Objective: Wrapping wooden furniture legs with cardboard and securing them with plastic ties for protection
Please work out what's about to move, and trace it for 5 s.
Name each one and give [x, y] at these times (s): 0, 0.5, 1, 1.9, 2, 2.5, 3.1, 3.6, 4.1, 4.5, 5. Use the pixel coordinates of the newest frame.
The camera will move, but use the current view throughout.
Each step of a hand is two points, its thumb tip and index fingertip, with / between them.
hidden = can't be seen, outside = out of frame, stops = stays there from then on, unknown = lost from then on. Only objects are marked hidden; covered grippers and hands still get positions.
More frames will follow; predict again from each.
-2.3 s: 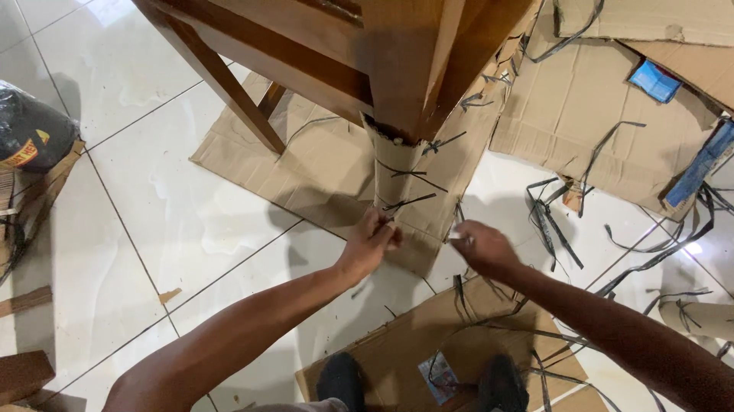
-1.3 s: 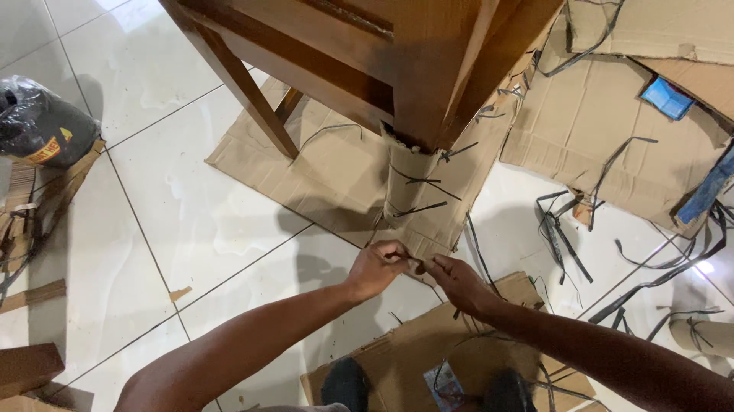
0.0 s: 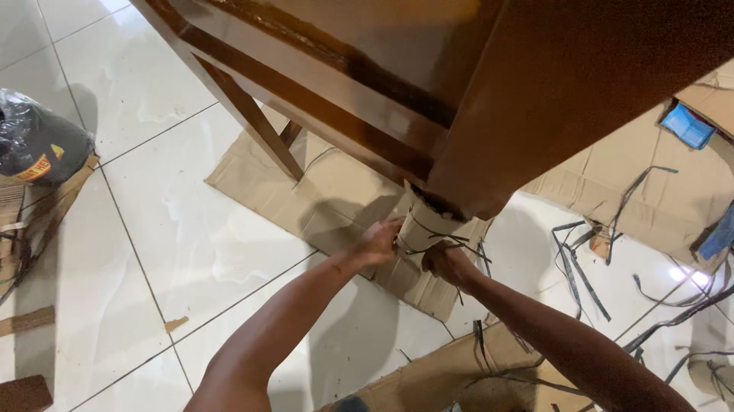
left hand: [402, 247]/[409, 232] [395, 226]/[392, 232] [395, 251]/[389, 244] [411, 247]/[406, 249] [414, 248]/[409, 250] [406, 257]/[398, 256] [400, 262]/[403, 256] [401, 249]/[398, 269] [402, 248]/[407, 254] [415, 255]/[413, 263] [411, 253]/[405, 262]
right hand: [429, 248]/[427, 264] [427, 245]/[424, 262] [436, 266]/[426, 259] [404, 271]/[408, 276] [400, 279]/[406, 280] [409, 252]/[411, 250] [403, 247]/[410, 259] [412, 257]/[413, 266] [421, 270]/[417, 264] [419, 260]/[418, 250] [420, 255]/[420, 258]

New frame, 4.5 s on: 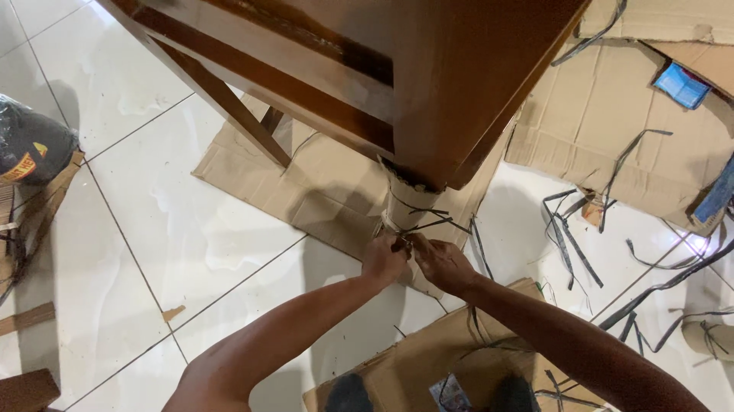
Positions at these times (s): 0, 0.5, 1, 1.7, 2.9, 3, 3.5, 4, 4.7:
left hand: [410, 244]/[408, 253] [406, 243]/[401, 252] [401, 236]/[404, 247] [405, 240]/[403, 253] [397, 241]/[395, 239] [394, 232]/[391, 249] [402, 247]/[411, 251] [395, 244]/[413, 240] [396, 244]/[397, 250]
right hand: [413, 250]/[411, 241] [413, 245]/[414, 248] [417, 245]/[416, 248] [409, 243]/[407, 246] [422, 242]/[421, 240] [421, 241]/[422, 241] [421, 244]/[425, 247] [422, 245]/[424, 239] [416, 230]/[413, 235]

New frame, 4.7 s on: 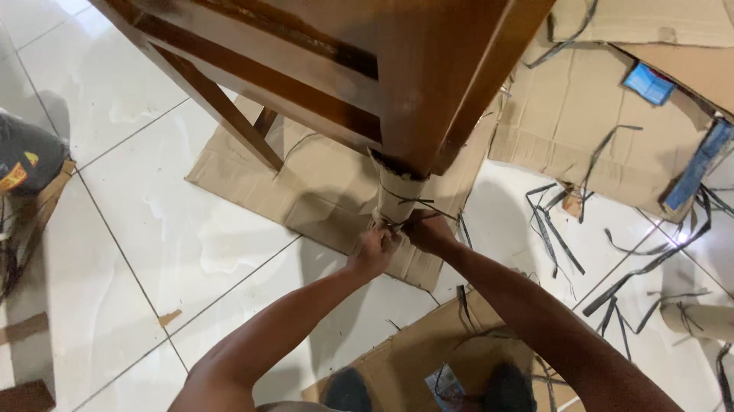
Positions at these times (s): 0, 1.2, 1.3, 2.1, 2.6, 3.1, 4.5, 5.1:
left hand: [390, 237]/[391, 243] [406, 233]/[407, 236] [405, 232]/[406, 235] [403, 240]/[406, 226] [403, 239]/[407, 229] [396, 231]/[394, 239] [402, 228]/[393, 233] [396, 235]/[394, 233]

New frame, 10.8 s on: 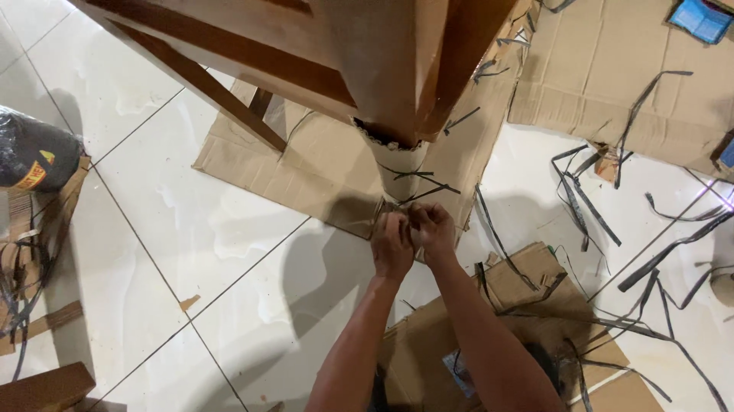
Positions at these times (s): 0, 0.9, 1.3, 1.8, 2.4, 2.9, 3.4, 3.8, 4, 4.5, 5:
right hand: [414, 204]/[416, 211] [410, 218]/[412, 217] [407, 211]/[407, 214] [409, 218]/[405, 217] [410, 216]/[408, 215] [414, 213]/[412, 213] stops

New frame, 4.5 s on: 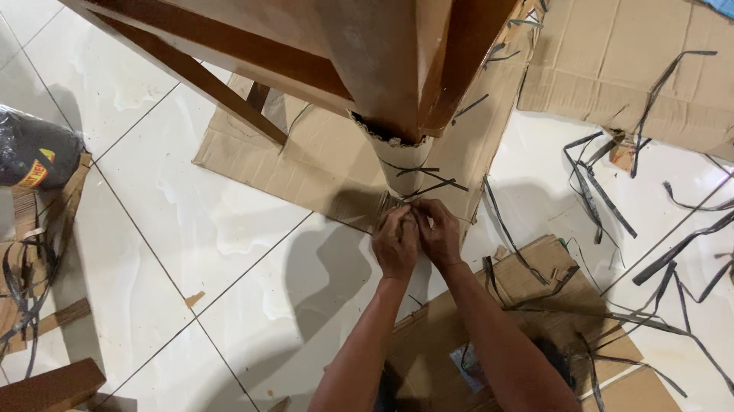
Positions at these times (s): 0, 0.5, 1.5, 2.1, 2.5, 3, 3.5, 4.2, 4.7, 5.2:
wooden furniture frame: [328, 49] [328, 49] [328, 49] [328, 49] [328, 49] [328, 49] [328, 49] [303, 16] outside outside
flat cardboard sheet: [342, 156] [342, 156] [342, 156] [342, 156] [342, 156] [342, 156] [342, 156] [342, 156] [319, 130] [316, 125]
black plastic tie: [409, 204] [410, 203] [408, 206] [408, 207] [409, 206] [405, 212] [395, 204] hidden hidden hidden
left hand: [408, 219]/[410, 207] [407, 216]/[409, 209] [408, 207]/[406, 211] [404, 209]/[404, 214] [403, 210]/[404, 212] [392, 206]/[394, 205] [270, 166]/[265, 157] [199, 96]/[179, 93] [198, 80]/[164, 72] [223, 115]/[226, 128]
right hand: [415, 207]/[414, 207] [418, 207]/[414, 208] [414, 213]/[414, 212] [420, 207]/[415, 215] [424, 206]/[417, 211] [416, 223]/[415, 228] [450, 174]/[442, 182] [386, 131]/[414, 98] [393, 86]/[442, 43] outside

